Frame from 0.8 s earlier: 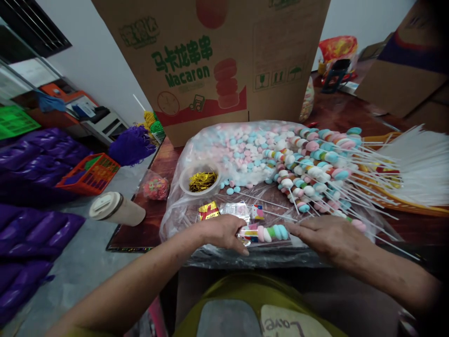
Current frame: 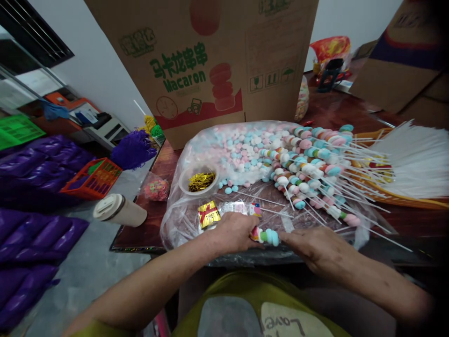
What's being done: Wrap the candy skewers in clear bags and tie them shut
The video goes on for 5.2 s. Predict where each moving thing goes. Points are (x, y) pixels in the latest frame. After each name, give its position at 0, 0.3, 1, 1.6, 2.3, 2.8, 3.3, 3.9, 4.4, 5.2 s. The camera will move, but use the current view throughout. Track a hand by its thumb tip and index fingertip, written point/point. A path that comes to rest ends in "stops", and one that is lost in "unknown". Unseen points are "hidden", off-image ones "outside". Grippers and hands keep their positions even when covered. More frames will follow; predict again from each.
pastel candy skewer with blue end: (261, 235) (255, 228) (257, 227) (259, 227) (256, 241) (254, 243) (247, 238) (242, 225) (235, 242) (231, 230)
clear printed candy bag: (255, 234) (252, 228) (255, 231) (252, 226) (253, 242) (253, 243) (249, 238) (245, 223) (239, 239) (232, 228)
left hand: (263, 248)/(253, 232) (266, 249)/(257, 226) (272, 255)/(256, 229) (259, 237)/(238, 223) (261, 275)/(261, 242) (264, 272)/(264, 240) (250, 259)/(252, 239) (250, 239)/(245, 225) (255, 234)/(259, 234) (235, 213)/(238, 209)
right hand: (298, 247)/(280, 247) (291, 235)/(280, 236) unknown

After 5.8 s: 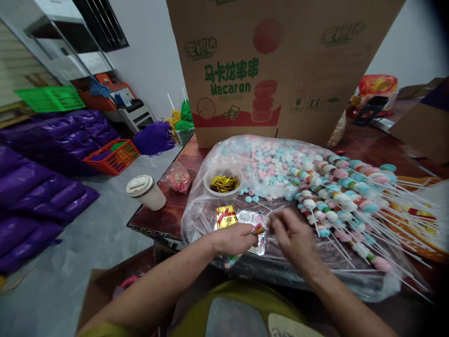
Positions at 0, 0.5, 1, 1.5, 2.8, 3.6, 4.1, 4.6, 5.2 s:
pastel candy skewer with blue end: (237, 255) (208, 251) (194, 211) (212, 221) (236, 244) (252, 202) hidden hidden hidden
clear printed candy bag: (239, 253) (209, 250) (195, 209) (213, 219) (236, 242) (252, 203) hidden hidden hidden
clear printed candy bag: hidden hidden hidden hidden hidden hidden (269, 221) (285, 218) (282, 224)
gold twist tie: hidden hidden hidden (224, 203) (247, 223) (249, 222) hidden hidden hidden
left hand: (258, 242)/(256, 250) (233, 247)/(231, 254) (196, 210)/(201, 216) (216, 203)/(221, 207) (246, 218)/(240, 211) (254, 223)/(259, 235) (278, 232)/(274, 238) (283, 218)/(279, 220) (284, 235)/(274, 234)
right hand: (272, 218)/(271, 223) (240, 241)/(235, 241) (213, 178)/(216, 179) (225, 201)/(230, 209) (248, 224)/(247, 233) (247, 228)/(255, 244) unknown

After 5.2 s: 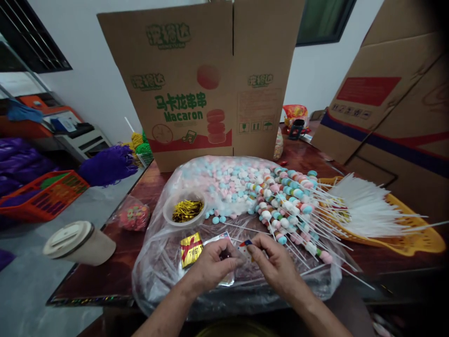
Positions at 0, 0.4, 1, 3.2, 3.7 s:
clear printed candy bag: (239, 249) (225, 237) (220, 239) (250, 279) (251, 266)
left hand: (241, 260)/(233, 262) (219, 245)/(226, 249) (210, 244)/(220, 241) (269, 310)/(260, 284) (253, 290)/(251, 282)
right hand: (250, 247)/(256, 258) (260, 197)/(267, 209) unknown

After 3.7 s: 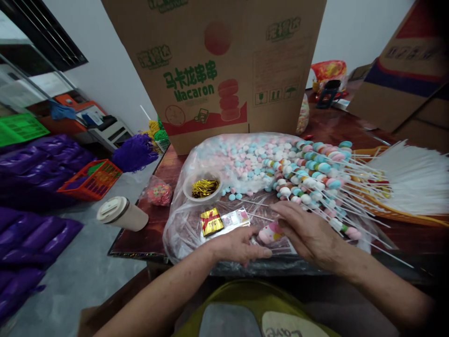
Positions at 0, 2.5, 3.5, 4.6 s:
pastel candy skewer with pink ends: (265, 236) (172, 244) (176, 230) (212, 266)
clear printed candy bag: (268, 234) (172, 241) (176, 228) (212, 262)
gold twist tie: hidden hidden (195, 175) (219, 236)
left hand: (270, 254)/(267, 248) (174, 219)/(182, 223) (176, 207)/(182, 210) (216, 240)/(223, 242)
right hand: (280, 229)/(263, 217) (193, 180)/(195, 179) (197, 179)/(199, 181) (220, 244)/(216, 251)

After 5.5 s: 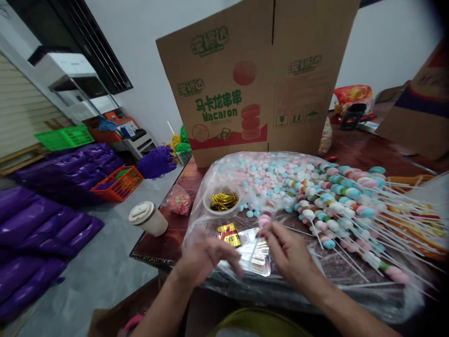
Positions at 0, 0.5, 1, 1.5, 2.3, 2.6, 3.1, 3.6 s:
pastel candy skewer with pink ends: (265, 224) (239, 218) hidden hidden hidden hidden hidden hidden
clear printed candy bag: (265, 226) (239, 221) hidden hidden hidden hidden hidden hidden
clear printed candy bag: hidden hidden hidden (260, 233) (260, 221) (262, 229) (268, 241) (268, 234)
left hand: (222, 231)/(241, 253) (235, 235)/(244, 246) (256, 243)/(254, 245) (258, 228)/(259, 233) (256, 221)/(254, 226) (271, 240)/(267, 236) (279, 249)/(270, 238) (264, 238)/(263, 248)
right hand: (259, 245)/(259, 255) (246, 249)/(250, 266) unknown

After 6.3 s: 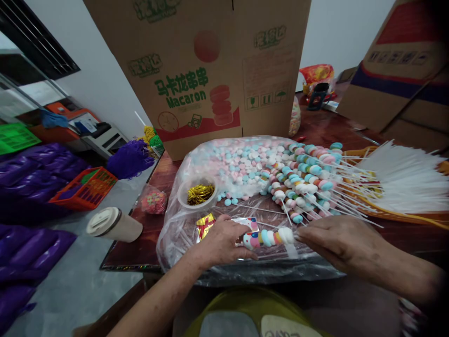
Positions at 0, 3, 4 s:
left hand: (257, 261)/(249, 239) (269, 260)/(262, 245) (255, 269)/(247, 254)

